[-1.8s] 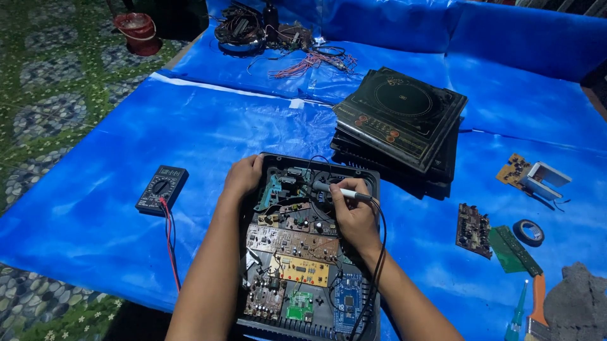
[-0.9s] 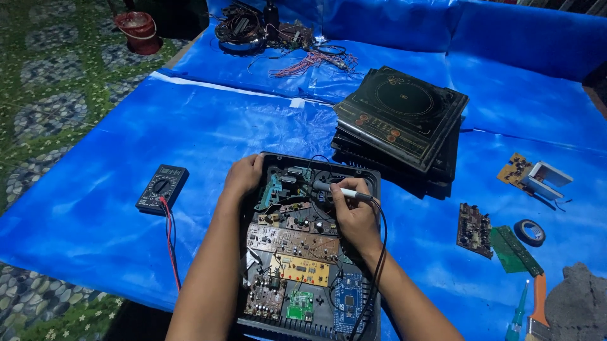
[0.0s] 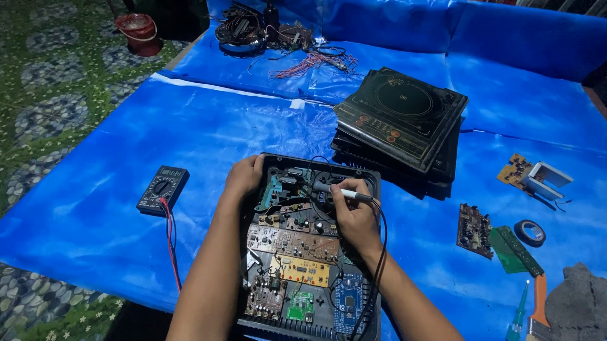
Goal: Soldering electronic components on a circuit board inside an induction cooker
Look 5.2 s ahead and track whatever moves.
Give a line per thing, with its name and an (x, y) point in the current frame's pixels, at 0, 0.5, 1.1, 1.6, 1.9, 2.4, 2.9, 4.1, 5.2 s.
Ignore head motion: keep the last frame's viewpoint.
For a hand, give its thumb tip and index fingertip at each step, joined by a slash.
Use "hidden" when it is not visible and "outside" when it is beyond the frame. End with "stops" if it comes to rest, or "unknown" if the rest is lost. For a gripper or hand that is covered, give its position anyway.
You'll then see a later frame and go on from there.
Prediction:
white and gray soldering iron: (339, 191) (339, 192) (339, 191) (379, 181) (378, 178) stops
right hand: (333, 188)/(336, 191) (332, 187)/(336, 192) (333, 187)/(338, 191) (376, 169)/(377, 177) (376, 166)/(379, 176) (379, 169)/(378, 182) (378, 168)/(377, 180) (377, 166)/(373, 177) (374, 166)/(373, 177)

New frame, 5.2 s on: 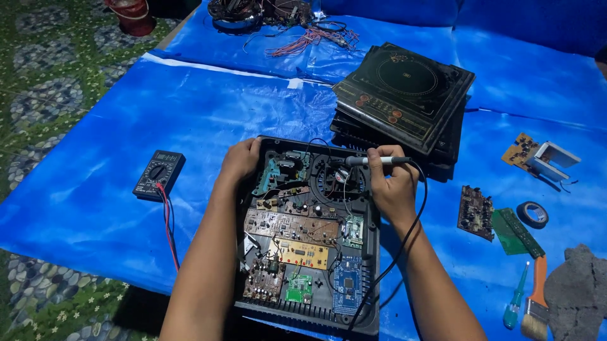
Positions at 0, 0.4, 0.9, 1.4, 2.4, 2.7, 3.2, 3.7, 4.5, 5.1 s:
white and gray soldering iron: (374, 160) (372, 160) (371, 161) (370, 161) (370, 162) (369, 162) (369, 162) (369, 162) (373, 160) (403, 154)
right hand: (374, 149)/(372, 160) (371, 149)/(371, 160) (370, 149)/(370, 160) (369, 150)/(370, 160) (369, 150)/(369, 160) (369, 151)/(369, 161) (369, 151)/(369, 161) (368, 151)/(368, 160) (371, 150)/(372, 159) (402, 140)/(404, 152)

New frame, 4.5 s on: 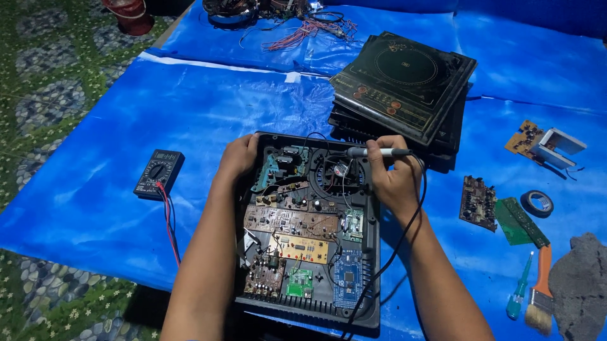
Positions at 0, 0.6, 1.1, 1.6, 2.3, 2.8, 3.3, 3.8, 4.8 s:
white and gray soldering iron: (373, 152) (404, 145) (397, 147) (395, 149) stops
right hand: (371, 142)/(372, 150) (402, 130)/(405, 142) (395, 132)/(399, 146) (392, 135)/(397, 148) (389, 135)/(394, 147) stops

